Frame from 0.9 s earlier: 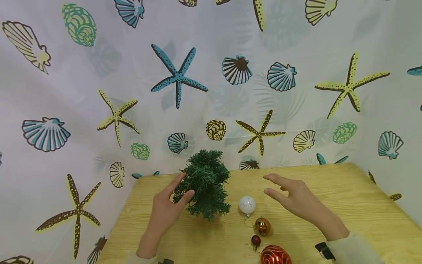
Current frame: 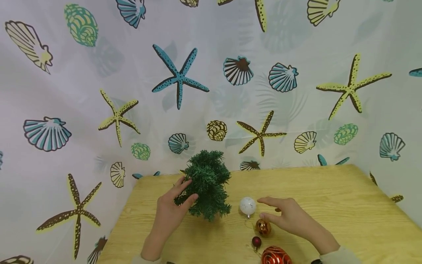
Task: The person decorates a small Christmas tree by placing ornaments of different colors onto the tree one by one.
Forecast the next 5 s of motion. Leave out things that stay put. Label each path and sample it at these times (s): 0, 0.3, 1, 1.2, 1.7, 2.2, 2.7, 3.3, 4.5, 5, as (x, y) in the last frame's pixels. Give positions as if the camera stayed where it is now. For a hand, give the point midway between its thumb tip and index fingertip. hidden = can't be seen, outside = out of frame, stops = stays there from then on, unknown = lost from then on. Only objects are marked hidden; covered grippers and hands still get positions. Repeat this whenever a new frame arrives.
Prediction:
shiny gold ball ornament: (263, 227) (263, 227) (262, 226) (262, 225) (262, 221) (257, 211) (251, 196) (248, 196) (241, 202) (240, 206)
left hand: (197, 185) (197, 185) (197, 186) (197, 186) (197, 186) (197, 186) (197, 186) (196, 185) (224, 191) (229, 188)
right hand: (257, 203) (257, 210) (258, 221) (258, 222) (259, 217) (255, 206) (251, 193) (248, 193) (241, 199) (240, 202)

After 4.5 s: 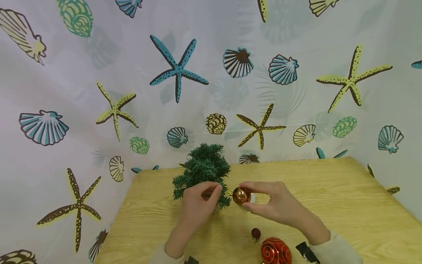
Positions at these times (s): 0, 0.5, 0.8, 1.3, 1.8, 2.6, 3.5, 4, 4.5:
shiny gold ball ornament: (241, 196) (240, 199) (227, 202) (226, 204) (226, 203) (217, 190) stops
left hand: (224, 185) (229, 182) (230, 183) (231, 184) (227, 184) (212, 175) (212, 176) (209, 175) (192, 167)
right hand: (241, 193) (240, 196) (239, 196) (231, 184) (229, 186) (219, 174) (214, 174) (215, 174) (225, 175)

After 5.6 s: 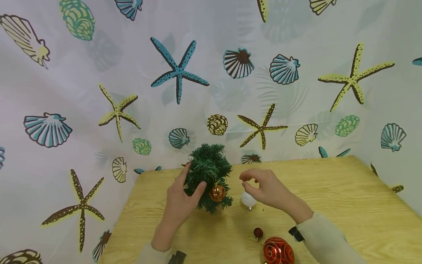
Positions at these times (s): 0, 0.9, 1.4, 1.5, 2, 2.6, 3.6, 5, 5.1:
white ball ornament: (249, 199) (249, 199) (247, 198) (247, 198) (248, 199) (245, 191) (237, 187) (232, 185) (232, 184)
right hand: (241, 179) (244, 187) (245, 193) (246, 194) (245, 194) (243, 187) (239, 179) (235, 176) (234, 175)

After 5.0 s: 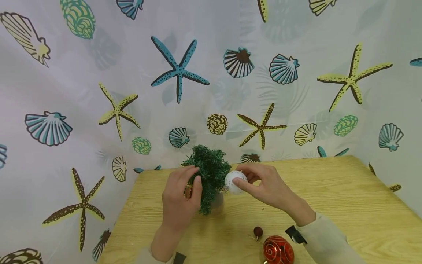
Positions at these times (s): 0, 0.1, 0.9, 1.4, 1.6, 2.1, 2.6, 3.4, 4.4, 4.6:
white ball ornament: (235, 183) (235, 182) (235, 182) (236, 182) (236, 183) (234, 189) (231, 196) (226, 201) (226, 185) (227, 183)
left hand: (201, 171) (211, 176) (225, 186) (222, 183) (220, 181) (223, 179) (225, 180) (225, 180) (220, 163) (218, 159)
right hand: (235, 175) (235, 174) (235, 174) (236, 175) (236, 176) (235, 178) (230, 184) (230, 182) (227, 162) (225, 160)

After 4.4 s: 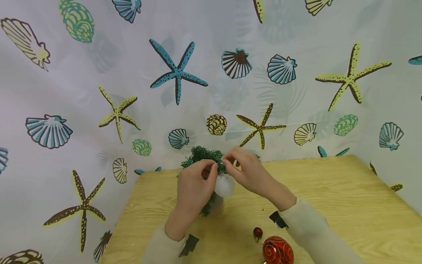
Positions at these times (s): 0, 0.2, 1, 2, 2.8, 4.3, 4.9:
left hand: (218, 164) (216, 160) (216, 161) (215, 163) (207, 154) (202, 155) (202, 155)
right hand: (225, 162) (224, 160) (223, 160) (223, 162) (235, 166) (244, 181) (249, 204)

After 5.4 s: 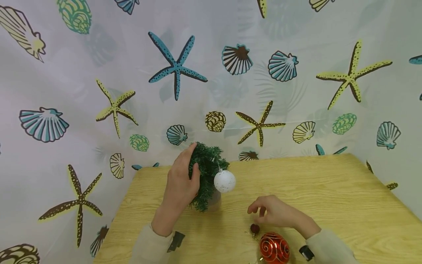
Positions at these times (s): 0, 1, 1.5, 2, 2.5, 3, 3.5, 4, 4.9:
small green Christmas tree: (206, 176) (206, 176) (207, 176) (207, 175) (210, 173) (214, 172) stops
small dark red ball ornament: (255, 229) (254, 227) (253, 219) (252, 213) (251, 212) (252, 209) (248, 200) (243, 189) (237, 175)
left hand: (199, 152) (199, 152) (197, 152) (195, 151) (200, 148) (202, 149) (199, 148) (200, 147) (219, 170)
right hand: (250, 213) (251, 225) (250, 217) (248, 211) (247, 210) (248, 206) (245, 196) (241, 187) (236, 173)

